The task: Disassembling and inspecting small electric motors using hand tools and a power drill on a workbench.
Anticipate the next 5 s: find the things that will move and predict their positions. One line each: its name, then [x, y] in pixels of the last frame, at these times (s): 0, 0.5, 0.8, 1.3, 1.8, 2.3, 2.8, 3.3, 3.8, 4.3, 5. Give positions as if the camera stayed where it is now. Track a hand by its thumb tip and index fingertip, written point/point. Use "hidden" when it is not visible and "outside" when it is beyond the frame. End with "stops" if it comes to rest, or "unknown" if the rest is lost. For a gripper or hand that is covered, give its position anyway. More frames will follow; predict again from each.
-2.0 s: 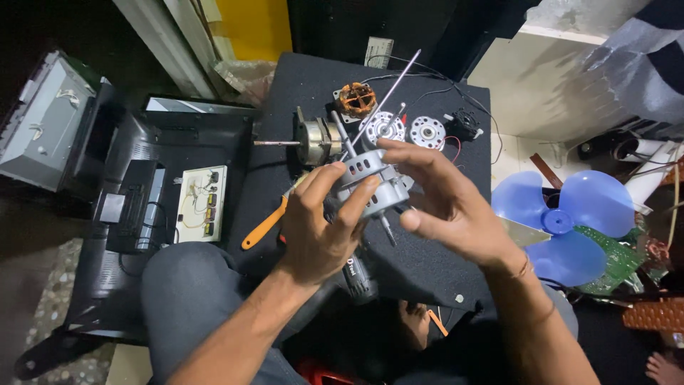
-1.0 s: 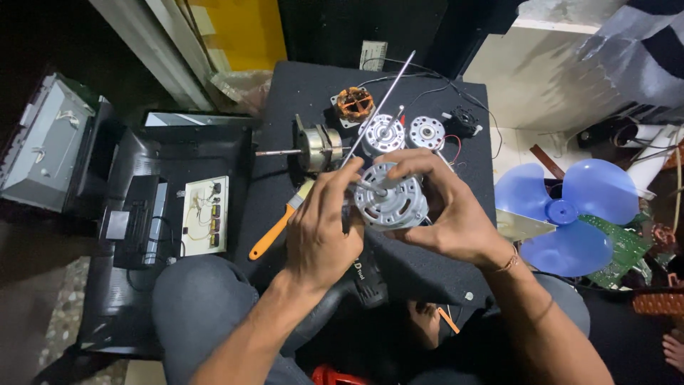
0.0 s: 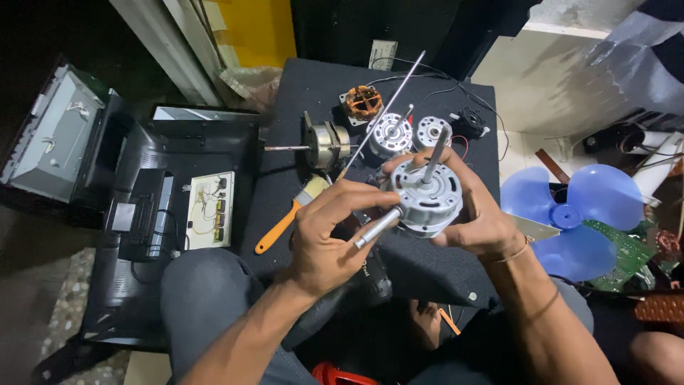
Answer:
gray vented fan motor: [426, 198] [434, 203] [434, 202] [415, 186] [417, 189] [434, 196] [444, 217] [444, 215] [450, 201] [486, 168] [478, 179]
left hand: [397, 217]/[396, 200] [398, 227]/[385, 175] [405, 230]/[401, 181] [397, 218]/[382, 166] [401, 221]/[388, 171] [412, 236]/[410, 210] [426, 269]/[448, 257] [422, 275]/[446, 259] [416, 256]/[421, 245] [420, 273]/[412, 265] [405, 262]/[411, 254]
right hand: [435, 241]/[414, 162] [443, 242]/[433, 177] [443, 239]/[436, 179] [428, 223]/[403, 143] [422, 213]/[406, 147] [476, 180]/[407, 149] [459, 165]/[417, 181] [450, 161]/[417, 179] [460, 155]/[429, 163] [501, 139]/[469, 130] [488, 140]/[461, 142]

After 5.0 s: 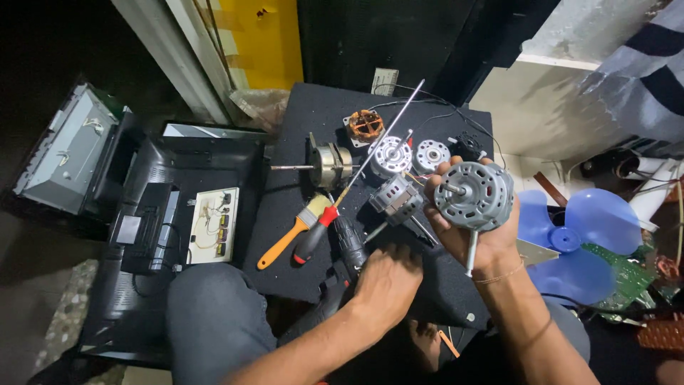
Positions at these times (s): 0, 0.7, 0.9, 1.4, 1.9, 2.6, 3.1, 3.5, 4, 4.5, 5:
gray vented fan motor: [474, 197] [492, 192] [496, 192] [500, 188] [512, 184] [532, 194] [519, 195] [496, 188] [512, 176] [506, 176] [485, 182]
left hand: [405, 277]/[411, 269] [403, 275]/[407, 270] [403, 273]/[406, 265] [410, 272]/[415, 262] [420, 282]/[423, 275] [427, 244]/[425, 247] [433, 193]/[436, 182] [425, 182]/[426, 170] [358, 181]/[352, 174] [355, 209]/[341, 181] [337, 203]/[333, 200]
right hand: [483, 160]/[458, 161] [499, 155]/[477, 153] [504, 155]/[482, 152] [510, 159]/[488, 152] [537, 157]/[503, 149] [562, 159]/[524, 150] [562, 150]/[511, 147] [508, 147]/[479, 148] [523, 155]/[502, 145] [516, 160]/[493, 151] [501, 164]/[480, 162]

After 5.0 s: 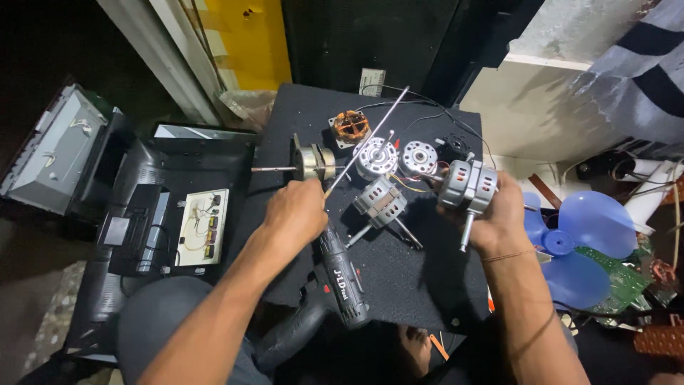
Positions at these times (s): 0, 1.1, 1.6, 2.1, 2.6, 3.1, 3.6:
gray vented fan motor: [468, 186] [442, 191] [434, 199] [435, 213] stops
long screwdriver with red and black handle: [338, 180] [339, 142] [342, 163] [336, 169] stops
black cordless drill: [335, 283] [335, 283] [335, 283] [336, 282] [337, 286] [337, 310] [351, 339]
left hand: [319, 207]/[316, 204] [319, 193]/[323, 192] [318, 203]/[314, 197] [359, 240]/[316, 232] [357, 248]/[320, 249] [360, 274]/[327, 277] [373, 360]/[347, 337]
right hand: [484, 169]/[463, 167] [459, 170]/[444, 178] [446, 170]/[434, 181] [431, 206]/[450, 211] [437, 240]/[456, 235] [385, 281]/[412, 307] [348, 252]/[329, 268]

